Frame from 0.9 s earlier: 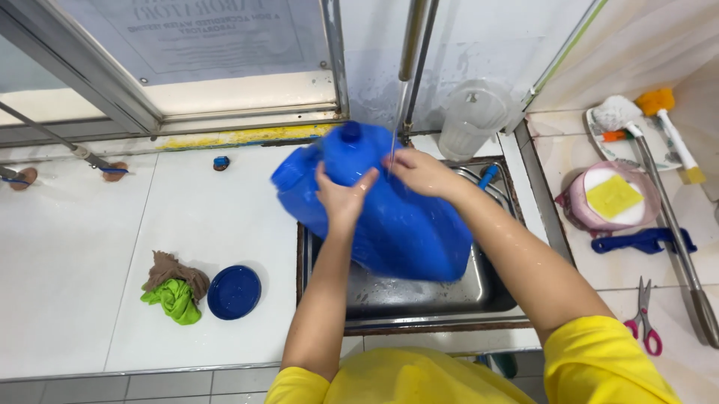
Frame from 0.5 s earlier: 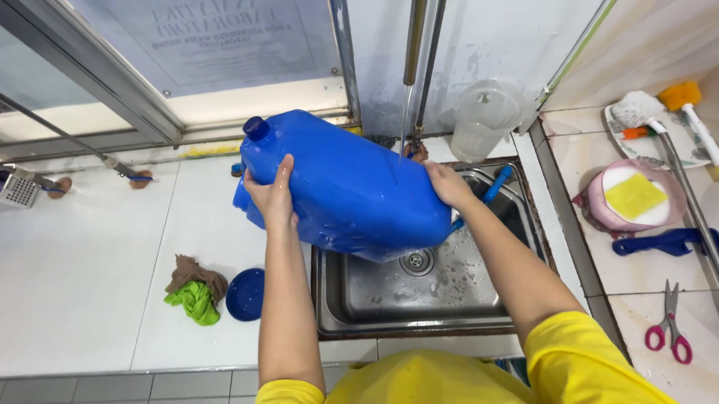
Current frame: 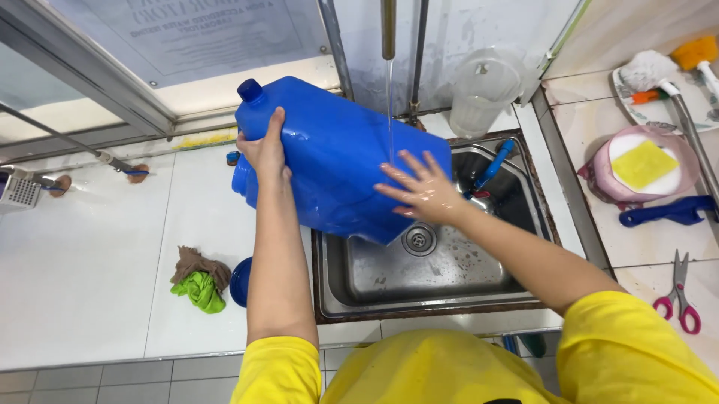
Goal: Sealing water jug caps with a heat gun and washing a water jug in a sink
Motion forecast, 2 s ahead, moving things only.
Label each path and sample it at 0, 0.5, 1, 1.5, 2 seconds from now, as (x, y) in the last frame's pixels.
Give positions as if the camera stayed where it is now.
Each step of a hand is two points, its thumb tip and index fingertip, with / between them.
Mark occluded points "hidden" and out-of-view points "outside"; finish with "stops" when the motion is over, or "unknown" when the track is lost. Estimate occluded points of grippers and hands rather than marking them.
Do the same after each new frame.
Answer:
large blue plastic water jug: (335, 166) (370, 202) (376, 227) (399, 206) (381, 194)
left hand: (287, 105)/(245, 130) (326, 188)/(282, 163) (312, 181)/(314, 184) (404, 161)/(394, 150) (340, 191)/(346, 166)
right hand: (390, 210)/(373, 183) (362, 129)/(354, 143) (388, 183)/(376, 181) (442, 222)/(434, 208) (453, 158)/(448, 145)

